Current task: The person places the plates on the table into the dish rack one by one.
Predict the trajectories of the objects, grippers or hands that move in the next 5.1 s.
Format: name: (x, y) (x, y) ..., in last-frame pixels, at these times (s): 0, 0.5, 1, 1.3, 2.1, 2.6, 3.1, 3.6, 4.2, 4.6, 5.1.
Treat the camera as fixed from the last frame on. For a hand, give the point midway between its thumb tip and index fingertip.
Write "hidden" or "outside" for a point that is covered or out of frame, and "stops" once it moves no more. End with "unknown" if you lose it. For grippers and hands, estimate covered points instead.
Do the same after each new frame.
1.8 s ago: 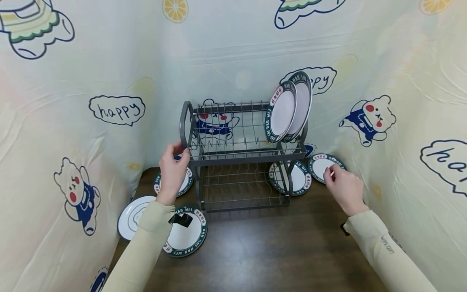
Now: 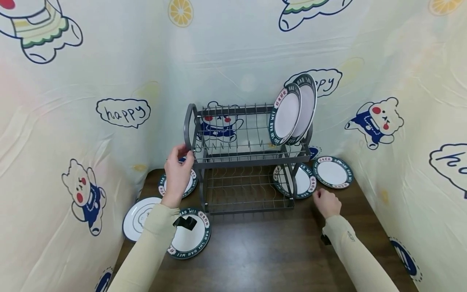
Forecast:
large white plate with green lettered rim: (295, 181) (295, 181) (295, 181) (295, 181) (299, 184) (309, 184) (319, 186) (327, 185) (337, 185) (341, 182) (347, 177)
right hand: (312, 197) (306, 199) (302, 201) (300, 200) (305, 199) (314, 200) (325, 203) (335, 203) (347, 204) (353, 203) (364, 197)

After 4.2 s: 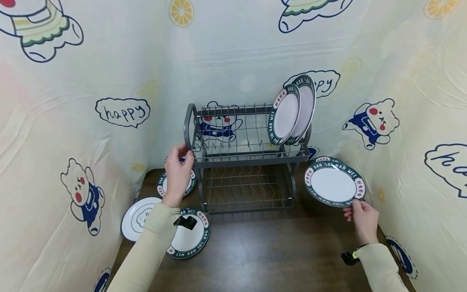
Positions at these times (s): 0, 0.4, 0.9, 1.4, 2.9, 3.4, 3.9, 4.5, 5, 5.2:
large white plate with green lettered rim: (335, 184) (339, 181) (345, 176) (350, 171) (374, 138) (378, 122) (365, 104) (340, 89) (321, 84) (315, 84)
right hand: (345, 203) (351, 202) (361, 197) (371, 192) (408, 160) (413, 143) (400, 125) (376, 104) (356, 96) (348, 93)

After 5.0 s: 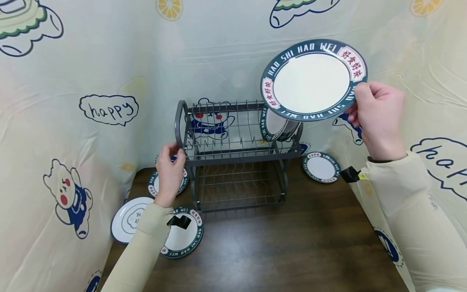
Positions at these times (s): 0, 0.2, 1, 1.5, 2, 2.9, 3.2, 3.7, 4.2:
large white plate with green lettered rim: (314, 80) (307, 81) (282, 89) (273, 100) (265, 106) stops
right hand: (348, 93) (340, 89) (306, 91) (288, 100) (276, 104) (274, 104) (273, 106) (274, 107) (280, 110)

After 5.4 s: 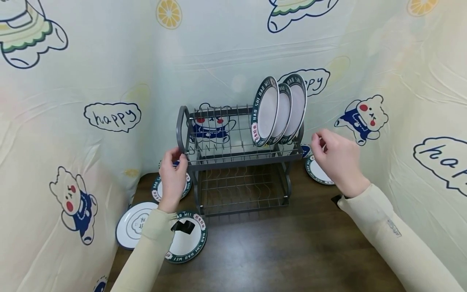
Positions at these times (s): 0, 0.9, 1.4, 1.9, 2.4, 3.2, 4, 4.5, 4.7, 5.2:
right hand: (309, 138) (329, 164) (331, 171) (333, 179) (333, 182) (330, 187) (326, 191) (323, 193) stops

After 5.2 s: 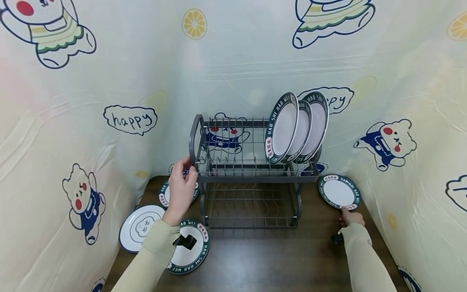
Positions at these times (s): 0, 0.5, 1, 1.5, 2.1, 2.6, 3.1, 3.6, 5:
small white plate with green lettered rim: (340, 192) (341, 196) (344, 200) (345, 203) (345, 208) (347, 210) (353, 204) (360, 202) (369, 184)
right hand: (335, 214) (339, 216) (343, 219) (344, 221) (345, 227) (350, 229) (360, 225) (371, 225) (395, 210)

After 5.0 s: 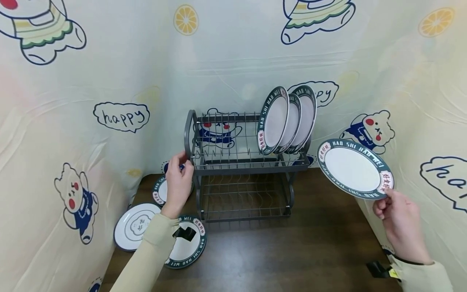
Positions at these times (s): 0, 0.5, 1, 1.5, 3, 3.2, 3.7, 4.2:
small white plate with green lettered rim: (355, 169) (357, 160) (353, 146) (343, 129) (286, 99) (280, 102) (271, 108) (264, 117)
right hand: (377, 192) (383, 181) (382, 165) (373, 144) (314, 102) (304, 101) (286, 106) (275, 114)

